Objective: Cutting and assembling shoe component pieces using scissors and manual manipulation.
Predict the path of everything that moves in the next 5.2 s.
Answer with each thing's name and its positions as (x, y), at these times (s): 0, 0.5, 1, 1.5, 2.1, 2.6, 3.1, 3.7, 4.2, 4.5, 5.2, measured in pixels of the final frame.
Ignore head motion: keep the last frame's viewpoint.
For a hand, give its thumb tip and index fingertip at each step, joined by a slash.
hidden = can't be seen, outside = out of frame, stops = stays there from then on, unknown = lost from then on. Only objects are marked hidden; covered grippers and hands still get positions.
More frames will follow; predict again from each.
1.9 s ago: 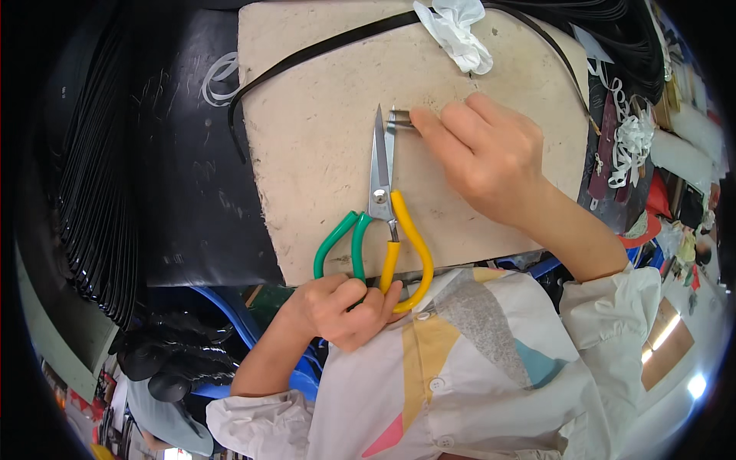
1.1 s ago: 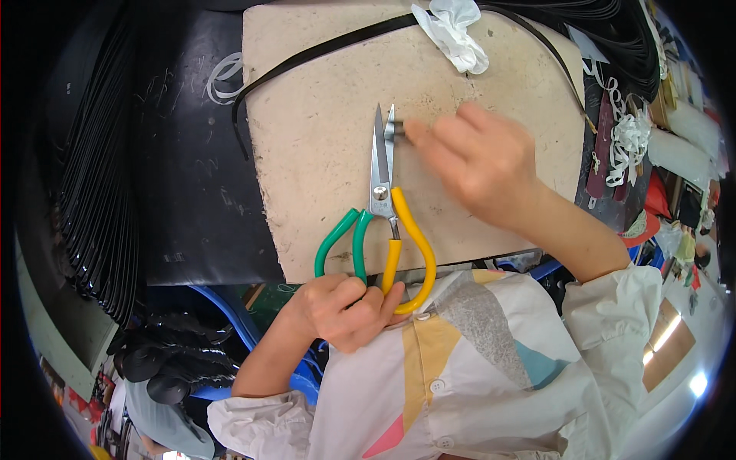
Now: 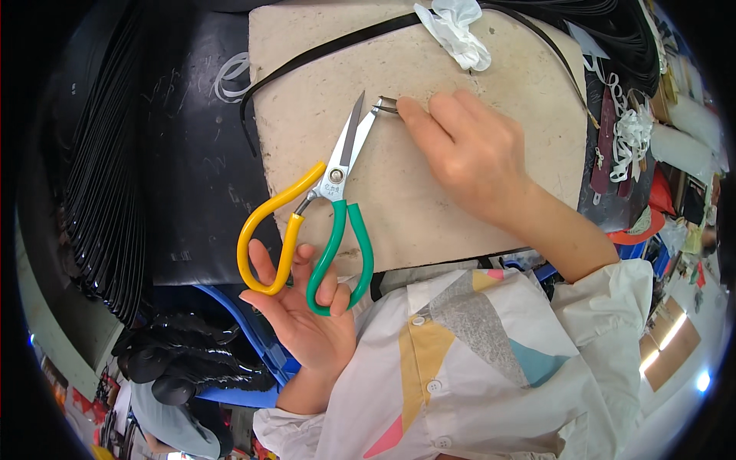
scissors with green and yellow handles: (328, 195) (329, 194) (330, 195) (331, 192) (330, 194) (328, 195) (341, 229) (419, 210) (421, 209) (420, 211) (348, 205)
small metal sharpening tool: (388, 106) (384, 108) (382, 111) (382, 103) (378, 100) (370, 110) hidden hidden hidden hidden hidden
crumpled white tissue: (455, 32) (455, 32) (455, 32) (455, 32) (455, 32) (455, 32) (455, 32) (436, 50) (426, 108) (422, 98) (674, 86)
left hand: (244, 294)/(252, 238) (249, 292)/(256, 239) (250, 292)/(257, 239) (252, 289)/(265, 241) (256, 292)/(274, 247) (241, 301)/(264, 258) (324, 279)/(294, 253) (430, 295)/(439, 266) (437, 296)/(443, 264) (434, 299)/(443, 268) (272, 265)/(277, 232)
right hand: (431, 131)/(423, 108) (424, 146)/(416, 124) (422, 152)/(418, 137) (421, 140)/(418, 127) (418, 144)/(420, 134) (407, 154)/(409, 149) (664, 154)/(666, 153) (459, 79)/(458, 67) (452, 128)/(454, 128) (444, 125)/(447, 123) (678, 89)/(679, 87)

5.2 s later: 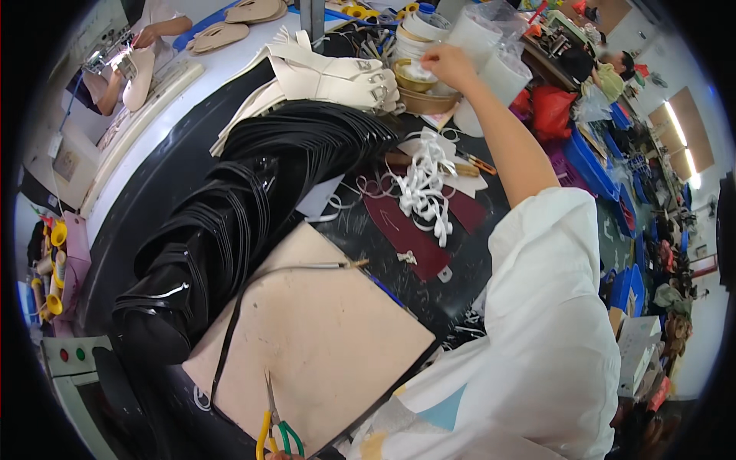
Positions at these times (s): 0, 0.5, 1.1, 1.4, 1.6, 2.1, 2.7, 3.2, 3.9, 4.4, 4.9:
scissors with green and yellow handles: (276, 428) (276, 422) (273, 410) (273, 411) (267, 414) (305, 403) (307, 402) (287, 392) (318, 379) stops
crumpled white tissue: (421, 69) (407, 80) (272, 365) (265, 355) (270, 357) (271, 349) (289, 376) (418, 61) hidden hidden hidden
long black adhesive strip: (241, 293) (241, 293) (241, 293) (241, 293) (241, 293) (241, 293) (241, 293) (241, 293) (241, 293) (265, 290) (379, 97)
left hand: outside/(273, 446) outside/(262, 446) (263, 459)/(256, 435) (264, 457)/(258, 433) outside/(258, 434) (360, 440)/(347, 422) (360, 440)/(348, 423) (265, 454)/(266, 430) (324, 428)/(328, 432) (230, 418)/(209, 403) (175, 311)/(173, 295)
right hand: (424, 66)/(425, 62) (408, 79)/(414, 75) (273, 363)/(266, 364) (266, 357)/(262, 357) (262, 346)/(258, 345) (269, 353)/(277, 346) (281, 361)/(281, 356) (426, 59)/(425, 57) (247, 369)/(234, 372) (189, 413)/(194, 412) (222, 36)/(223, 30)

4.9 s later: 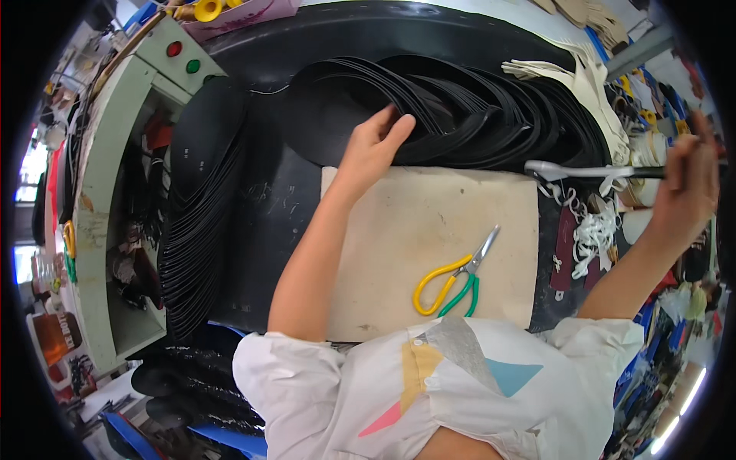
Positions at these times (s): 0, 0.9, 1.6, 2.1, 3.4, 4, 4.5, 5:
scissors with green and yellow handles: (462, 274) (462, 274) (462, 274) (462, 274) (462, 274) (462, 274) (488, 267) (466, 305)
long black adhesive strip: (638, 172) (477, 162) (481, 242) (455, 248) (422, 248) (474, 198) (436, 197) (430, 213)
glossy black shoe upper: (339, 115) (328, 140) (370, 215) (361, 224) (350, 235) (350, 240) (329, 226) (343, 235)
left hand: (412, 127)/(403, 113) (352, 165)/(361, 181) (390, 252)/(404, 240) (388, 265)/(381, 284) (325, 273)/(344, 255) (367, 278)/(361, 255) (348, 244)/(343, 222) (351, 265)/(352, 238)
right hand: (690, 140)/(684, 126) (415, 137)/(413, 121) (427, 247)/(426, 238) (405, 255)/(411, 251) (390, 267)/(394, 262) (405, 267)/(415, 248) (482, 302)/(496, 283) (458, 329)/(473, 299)

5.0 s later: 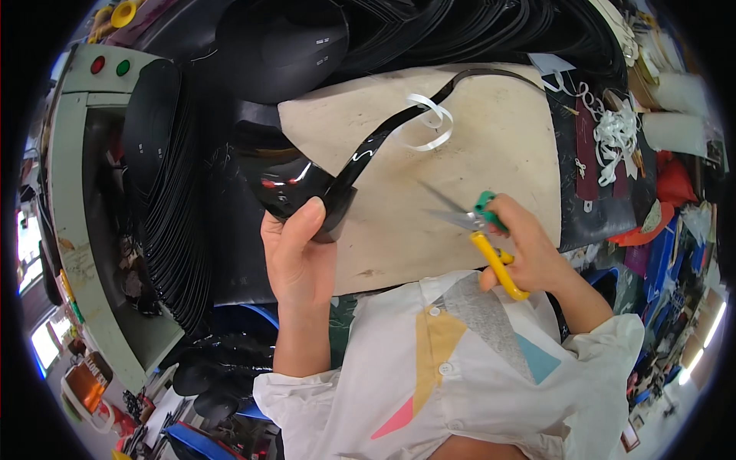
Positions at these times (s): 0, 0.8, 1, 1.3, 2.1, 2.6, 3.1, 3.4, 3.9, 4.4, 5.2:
scissors with green and yellow handles: (481, 230) (444, 217) (453, 208) (427, 220) (449, 211) stops
long black adhesive strip: (403, 117) (401, 108) (370, 110) (370, 110) (471, 42) (385, 62) (505, 143) (505, 146) (462, 164) (482, 138) (433, 107)
glossy black shoe upper: (290, 175) (294, 178) (245, 178) (139, 120) (152, 117) stops
glossy black shoe upper: (282, 48) (282, 48) (282, 48) (282, 48) (288, 49) (328, 112) (385, 106) (385, 113) (352, 119) (344, 147) (269, 162)
left hand: (311, 210)/(307, 175) (334, 211)/(321, 176) (278, 205)/(253, 170) (162, 153)/(157, 158) (308, 69)/(320, 77) (350, 179)/(362, 165) (421, 177)/(443, 161) (440, 181)/(454, 177) (379, 160)/(362, 211) (334, 207)/(344, 224) (325, 211)/(311, 193)
right hand: (477, 261)/(488, 220) (434, 260)/(457, 214) (446, 240)/(465, 207) (449, 201)/(439, 179) (446, 75)/(458, 61) (394, 103)/(397, 77) (462, 167)/(464, 160) (461, 165)/(466, 162) (468, 193)/(476, 171) (430, 173)/(435, 162) (544, 73)/(547, 59)

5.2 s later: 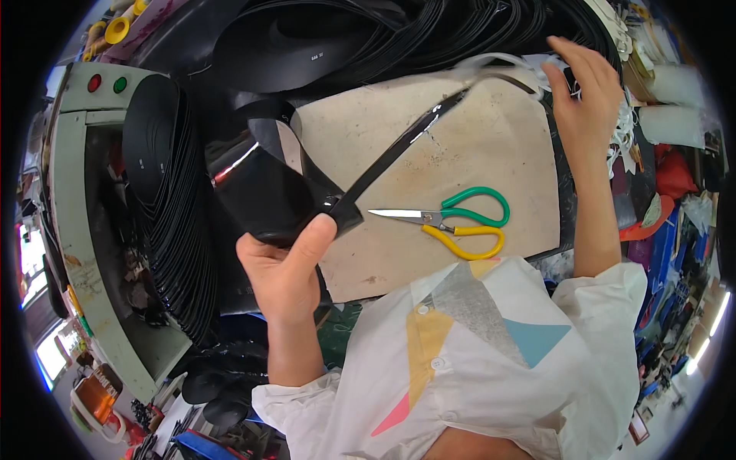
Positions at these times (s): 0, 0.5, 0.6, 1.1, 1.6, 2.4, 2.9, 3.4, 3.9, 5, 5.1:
scissors with green and yellow handles: (444, 220) (454, 222) (468, 227) (452, 233) (455, 223) (430, 229) stops
long black adhesive strip: (425, 122) (405, 121) (394, 141) (390, 139) (349, 161) (392, 172) (468, 100) (414, 158) (406, 177) (384, 205) (385, 218)
glossy black shoe upper: (270, 178) (284, 191) (288, 195) (287, 199) (126, 183) (152, 130) stops
glossy black shoe upper: (290, 48) (290, 48) (290, 48) (290, 48) (290, 48) (291, 45) (285, 67) (308, 160) (306, 176) (289, 198) (292, 207)
left hand: (325, 224)/(311, 208) (307, 240)/(290, 190) (311, 246)/(294, 199) (342, 231)/(323, 229) (179, 190)/(172, 183) (373, 54)/(371, 35) (316, 68)/(326, 92) (355, 198)/(367, 192) (363, 204)/(364, 229) (314, 235)/(313, 211) (317, 247)/(311, 215)
right hand: (537, 78)/(540, 63) (477, 235)/(479, 209) (468, 256)/(476, 214) (440, 275)/(465, 224) (462, 242)/(475, 217) (396, 182)/(391, 168) (442, 110)/(450, 107) (388, 185)/(390, 175) (380, 198)/(385, 185) (363, 228)/(374, 219) (366, 236)/(375, 226)

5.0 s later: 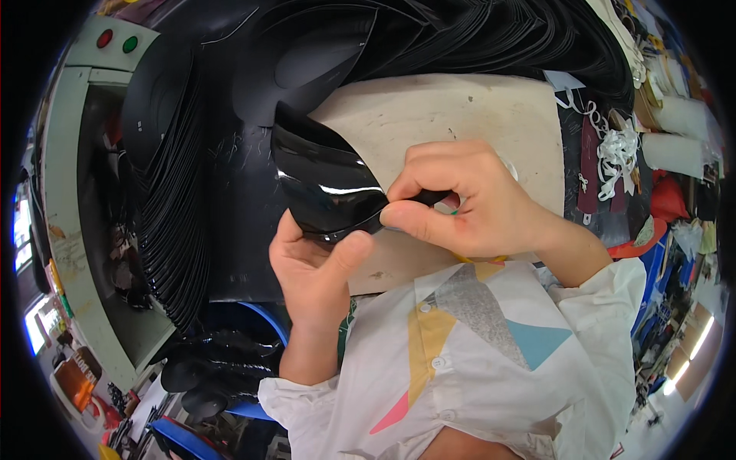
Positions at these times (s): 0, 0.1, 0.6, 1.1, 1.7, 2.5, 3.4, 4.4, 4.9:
scissors with green and yellow handles: (455, 212) (455, 212) (455, 212) (471, 232) (451, 231) (445, 227) stops
long black adhesive strip: (430, 197) (430, 211) (433, 127) (408, 133) (405, 130) (336, 65) (499, 196) (468, 168) (465, 171)
glossy black shoe upper: (325, 178) (330, 188) (305, 187) (311, 190) (300, 192) (145, 82) (154, 91) stops
glossy black shoe upper: (301, 67) (301, 67) (301, 67) (301, 67) (301, 67) (301, 67) (333, 119) (349, 149) (347, 156)
left hand: (341, 223)/(341, 196) (344, 236)/(339, 201) (351, 215)/(340, 210) (325, 221)/(318, 181) (336, 226)/(329, 185) (181, 105)/(173, 99) (364, 155)/(370, 159) (391, 206)/(409, 182) (408, 200)/(409, 194)
right hand: (398, 220)/(408, 211) (401, 228)/(410, 218) (547, 150)/(551, 130) (462, 264)/(474, 223) (436, 270)/(461, 223) (357, 74)/(360, 63) (450, 166)/(438, 133) (426, 191)/(437, 182) (415, 190)/(427, 183)

